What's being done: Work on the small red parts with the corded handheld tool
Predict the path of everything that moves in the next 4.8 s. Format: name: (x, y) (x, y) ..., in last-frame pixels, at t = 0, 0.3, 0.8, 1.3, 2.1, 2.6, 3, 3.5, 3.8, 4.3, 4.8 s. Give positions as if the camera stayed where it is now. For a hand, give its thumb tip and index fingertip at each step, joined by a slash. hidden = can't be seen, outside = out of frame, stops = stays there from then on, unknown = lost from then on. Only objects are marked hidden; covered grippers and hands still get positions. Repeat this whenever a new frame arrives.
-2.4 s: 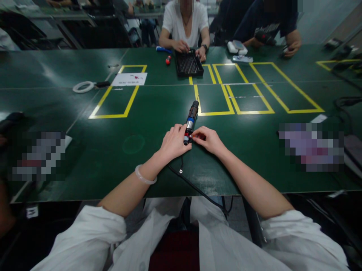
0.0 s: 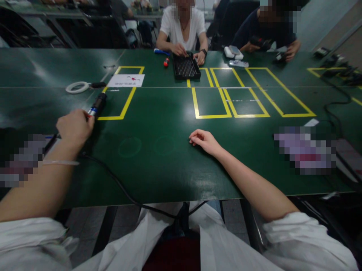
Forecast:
small red part: hidden (142, 121) (182, 137) stops
left hand: (95, 120)/(88, 121) (142, 118)/(142, 117) (183, 138)/(182, 136) (180, 134)/(181, 135) (182, 140)/(180, 135) stops
right hand: (191, 139)/(191, 139) (187, 137)/(188, 139) (184, 135)/(185, 136) (181, 139)/(184, 136) stops

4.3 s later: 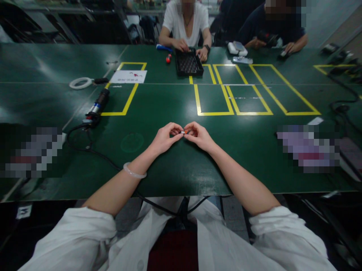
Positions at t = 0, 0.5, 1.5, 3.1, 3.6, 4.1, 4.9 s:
black and blue corded electric screwdriver: (98, 106) (98, 106) (98, 106) hidden (173, 116) (183, 120) (181, 118)

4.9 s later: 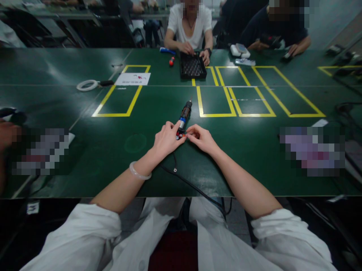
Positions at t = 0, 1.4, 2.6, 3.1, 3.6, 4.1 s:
black and blue corded electric screwdriver: (183, 120) (104, 108) stops
left hand: (185, 137)/(181, 123) (106, 116)/(99, 116) (188, 132)/(186, 133) (188, 136)/(185, 131) stops

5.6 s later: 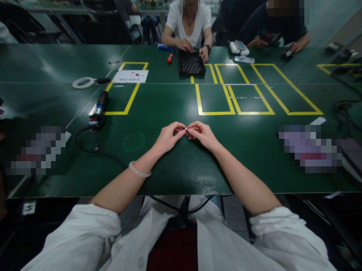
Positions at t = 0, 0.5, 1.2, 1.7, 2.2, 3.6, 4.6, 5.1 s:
black and blue corded electric screwdriver: (100, 108) (100, 108) (100, 108) (100, 108) (100, 108) (121, 109) (182, 118) (183, 119)
left hand: (185, 132)/(186, 129) (187, 133)/(186, 128) (186, 132)/(186, 129) (186, 133)/(187, 129) (182, 127)/(183, 124) (130, 128)/(118, 118) (183, 139)/(180, 126) (184, 140)/(180, 125)

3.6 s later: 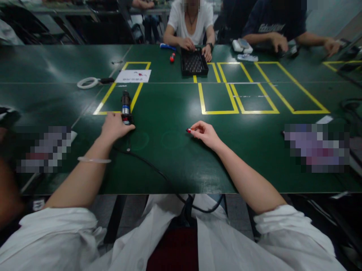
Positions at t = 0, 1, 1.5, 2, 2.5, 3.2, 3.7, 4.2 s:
black and blue corded electric screwdriver: (126, 108) (187, 117) (188, 117) (189, 117) (186, 116) (127, 110) (111, 107) (114, 106)
left hand: (135, 127)/(123, 118) (187, 138)/(184, 125) (187, 138)/(184, 124) (190, 136)/(184, 123) (184, 133)/(181, 118) (133, 124)/(122, 113) (117, 122)/(105, 114) (120, 120)/(109, 116)

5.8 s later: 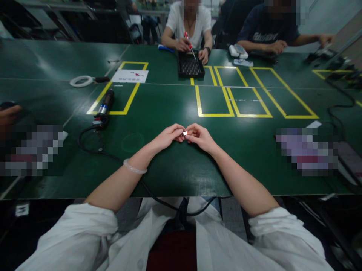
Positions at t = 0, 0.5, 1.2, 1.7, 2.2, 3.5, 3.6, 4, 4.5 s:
left hand: (185, 130)/(186, 130) (186, 135)/(185, 135) (187, 137)/(184, 134) stops

